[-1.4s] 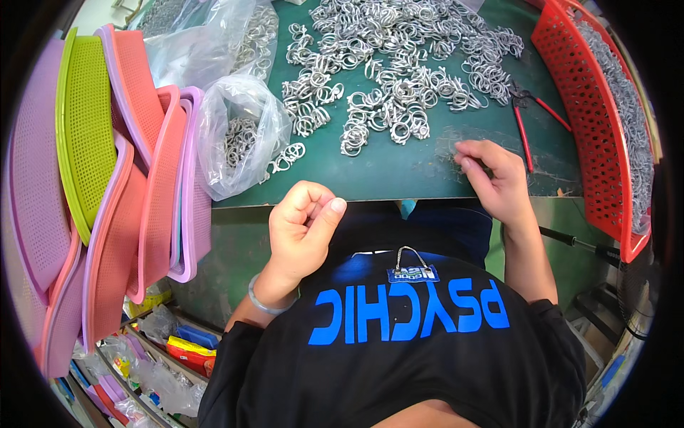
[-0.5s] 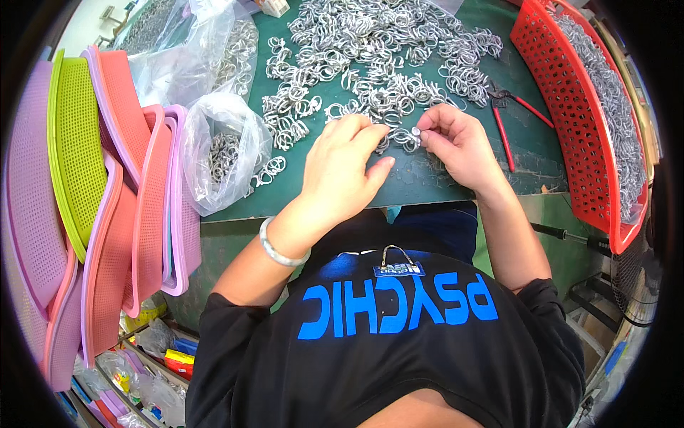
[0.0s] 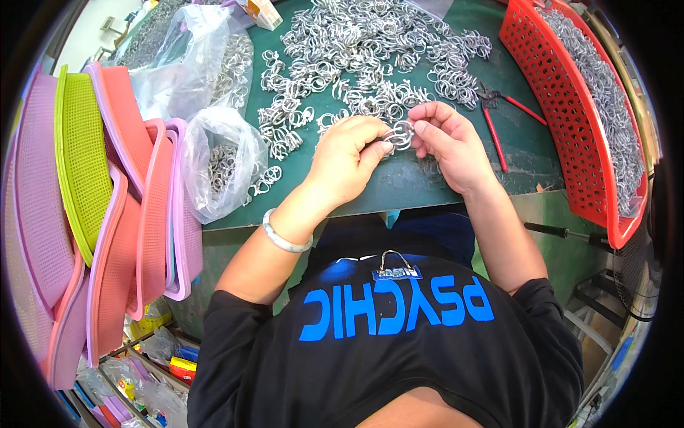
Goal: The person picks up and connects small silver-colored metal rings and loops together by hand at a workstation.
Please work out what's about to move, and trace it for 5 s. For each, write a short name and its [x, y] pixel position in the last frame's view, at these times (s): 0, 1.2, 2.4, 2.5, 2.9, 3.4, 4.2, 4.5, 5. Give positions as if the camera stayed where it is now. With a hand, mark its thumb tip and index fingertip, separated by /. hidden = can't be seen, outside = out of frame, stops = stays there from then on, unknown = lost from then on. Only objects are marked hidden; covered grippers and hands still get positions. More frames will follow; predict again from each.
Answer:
cluster of linked silver metal rings: [399, 136] [377, 147] [383, 145] [383, 145] [387, 145] [402, 152] [405, 146] [403, 146] [387, 144]
left hand: [386, 143]/[389, 132] [375, 139]/[375, 140] [376, 144]/[378, 139] [377, 142]/[377, 137] [381, 147]/[380, 138] [404, 165]/[407, 135] [403, 148]/[403, 124] [397, 142]/[399, 132] [379, 130]/[386, 124]
right hand: [418, 125]/[411, 115] [404, 131]/[402, 107] [405, 135]/[399, 117] [407, 136]/[400, 120] [410, 135]/[405, 121] [423, 135]/[418, 121] [428, 136]/[423, 122] [427, 132]/[422, 121] [409, 161]/[399, 139]

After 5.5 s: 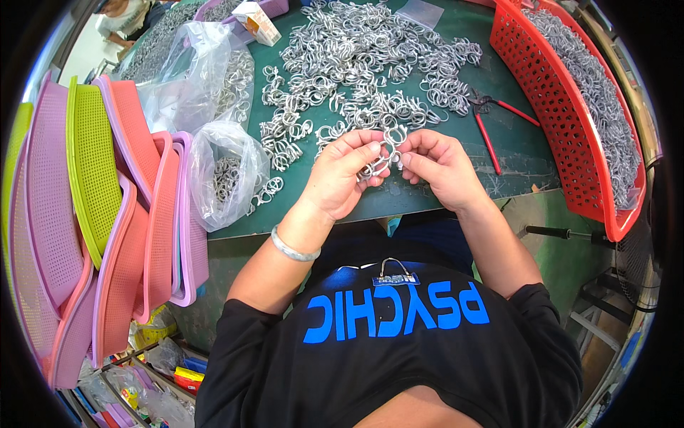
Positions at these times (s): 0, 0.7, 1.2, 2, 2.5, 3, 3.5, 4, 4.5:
cluster of linked silver metal rings: [386, 153] [397, 157] [402, 166] [401, 167] [403, 171] [396, 166] [388, 157] [399, 158] [401, 156]
left hand: [375, 143]/[382, 139] [385, 153]/[394, 150] [390, 163]/[401, 155] [391, 174]/[389, 166] [386, 187]/[386, 178] [385, 170]/[386, 163] [382, 150]/[384, 150] [388, 154]/[389, 154] [391, 157]/[387, 158]
right hand: [404, 157]/[398, 152] [405, 156]/[402, 157] [409, 157]/[405, 158] [417, 157]/[412, 154] [414, 163]/[406, 154] [412, 154]/[403, 149] [404, 169]/[413, 160] [423, 153]/[424, 150] [421, 161]/[419, 150]

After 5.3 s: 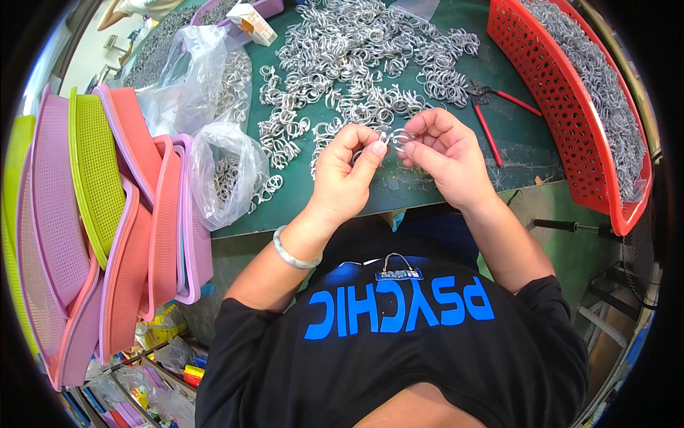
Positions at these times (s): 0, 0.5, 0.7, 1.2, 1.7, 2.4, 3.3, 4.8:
cluster of linked silver metal rings: [393, 142] [392, 146] [393, 145] [396, 141] [398, 146] [397, 140] [379, 162] [386, 164]
left hand: [383, 146]/[381, 149] [382, 142]/[382, 149] [382, 141]/[383, 147] [385, 146]/[384, 149] [388, 148]/[387, 147] [392, 152]/[388, 149] [372, 153]/[376, 152] [374, 162]/[378, 153]
right hand: [409, 146]/[409, 130] [408, 142]/[410, 127] [409, 140]/[409, 126] [412, 139]/[414, 124] [417, 134]/[420, 127] [419, 133]/[422, 127] [421, 135]/[415, 123] [399, 155]/[396, 145]

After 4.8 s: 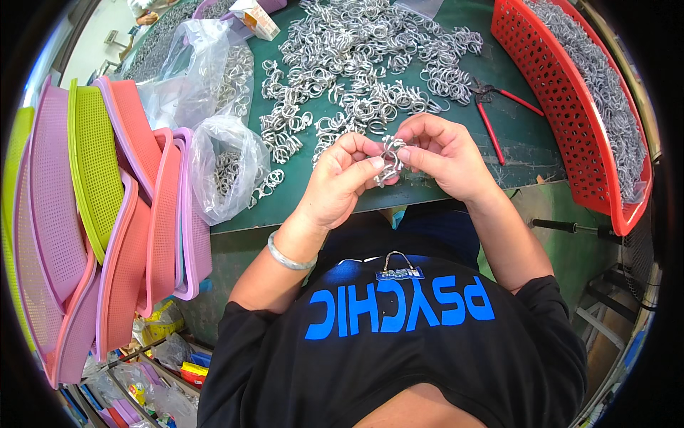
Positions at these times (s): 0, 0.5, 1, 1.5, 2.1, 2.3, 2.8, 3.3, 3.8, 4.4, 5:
cluster of linked silver metal rings: [390, 159] [392, 160] [396, 160] [399, 159] [398, 165] [395, 167] [403, 153] [399, 152] [406, 149] [403, 162] [393, 157]
left hand: [377, 157]/[381, 148] [385, 161]/[388, 150] [389, 165]/[387, 152] [389, 166]/[386, 157] [394, 167]/[390, 161] [399, 164]/[394, 161] [399, 158]/[398, 156] [396, 152]/[400, 145] [396, 154]/[398, 151] [401, 154]/[403, 160] [394, 154]/[397, 160]
right hand: [403, 151]/[400, 141] [410, 155]/[402, 144] [414, 152]/[404, 139] [417, 155]/[410, 143] [426, 166]/[418, 159] [418, 166]/[409, 158] [415, 151]/[405, 133] [419, 140]/[403, 122] [419, 135]/[404, 120] [418, 143]/[401, 126] [415, 144]/[398, 127]

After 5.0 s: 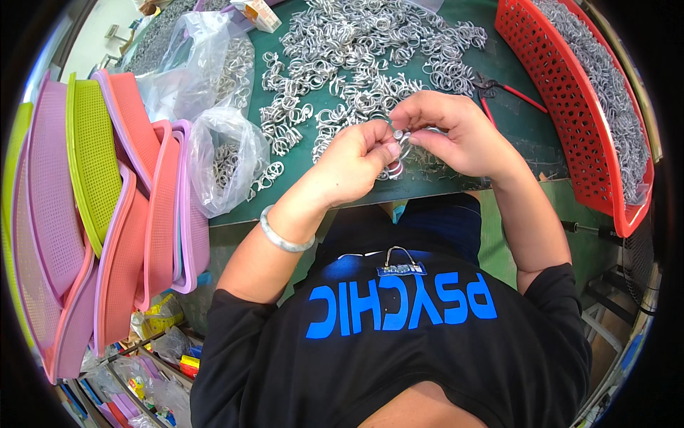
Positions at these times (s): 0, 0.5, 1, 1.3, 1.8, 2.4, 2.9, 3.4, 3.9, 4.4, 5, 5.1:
cluster of linked silver metal rings: [394, 150] [391, 139] [392, 141] [397, 137] [408, 133] [400, 139] [394, 122] [388, 121] [377, 118] [382, 122] [378, 133] [377, 132]
left hand: [395, 147]/[398, 153] [384, 128]/[390, 129] [393, 140]/[396, 140] [397, 139]/[397, 139] [398, 142]/[393, 108] [395, 135]/[389, 119] [395, 133]/[390, 111] [392, 143]/[388, 101] [378, 132]/[377, 98] [381, 135]/[380, 107] [379, 128]/[367, 138] [376, 126]/[364, 137]
right hand: [417, 138]/[399, 120] [405, 114]/[392, 95] [408, 126]/[394, 99] [407, 132]/[394, 104] [412, 109]/[406, 106] [407, 114]/[404, 107] [403, 108]/[397, 98] [399, 108]/[396, 99] [396, 109]/[395, 104] [396, 109]/[396, 103] [396, 119]/[393, 101] [398, 116]/[396, 98]

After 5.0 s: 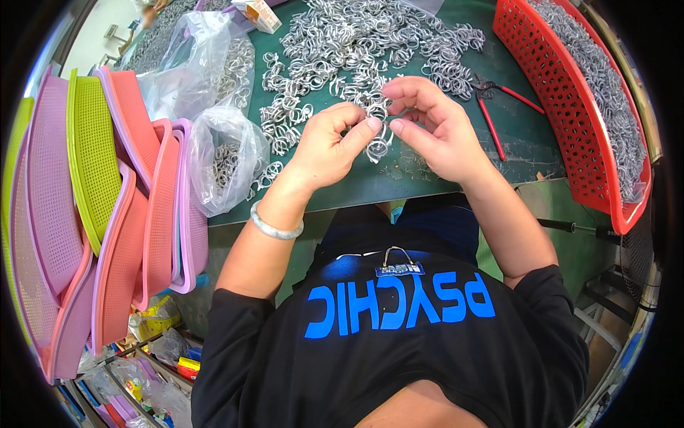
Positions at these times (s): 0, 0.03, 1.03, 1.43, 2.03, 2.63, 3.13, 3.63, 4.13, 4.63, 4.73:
cluster of linked silver metal rings: [377, 133] [377, 132] [381, 127] [385, 129] [379, 125] [382, 135] [387, 142] stops
left hand: [378, 128]/[367, 138] [376, 126]/[364, 137] [378, 133]/[370, 113] [379, 138]/[369, 116] [382, 138]/[374, 113] [378, 144]/[374, 120] [380, 144]/[378, 129] [388, 146]/[384, 125] [385, 141]/[390, 117] [378, 133]/[383, 113] [380, 134]/[384, 114]
right hand: [396, 119]/[392, 101] [397, 116]/[396, 98] [396, 140]/[402, 141] [399, 136]/[398, 146] [409, 125]/[396, 114] [400, 133]/[396, 136] [400, 132]/[399, 142] [405, 132]/[402, 141] [406, 129]/[405, 140] stops

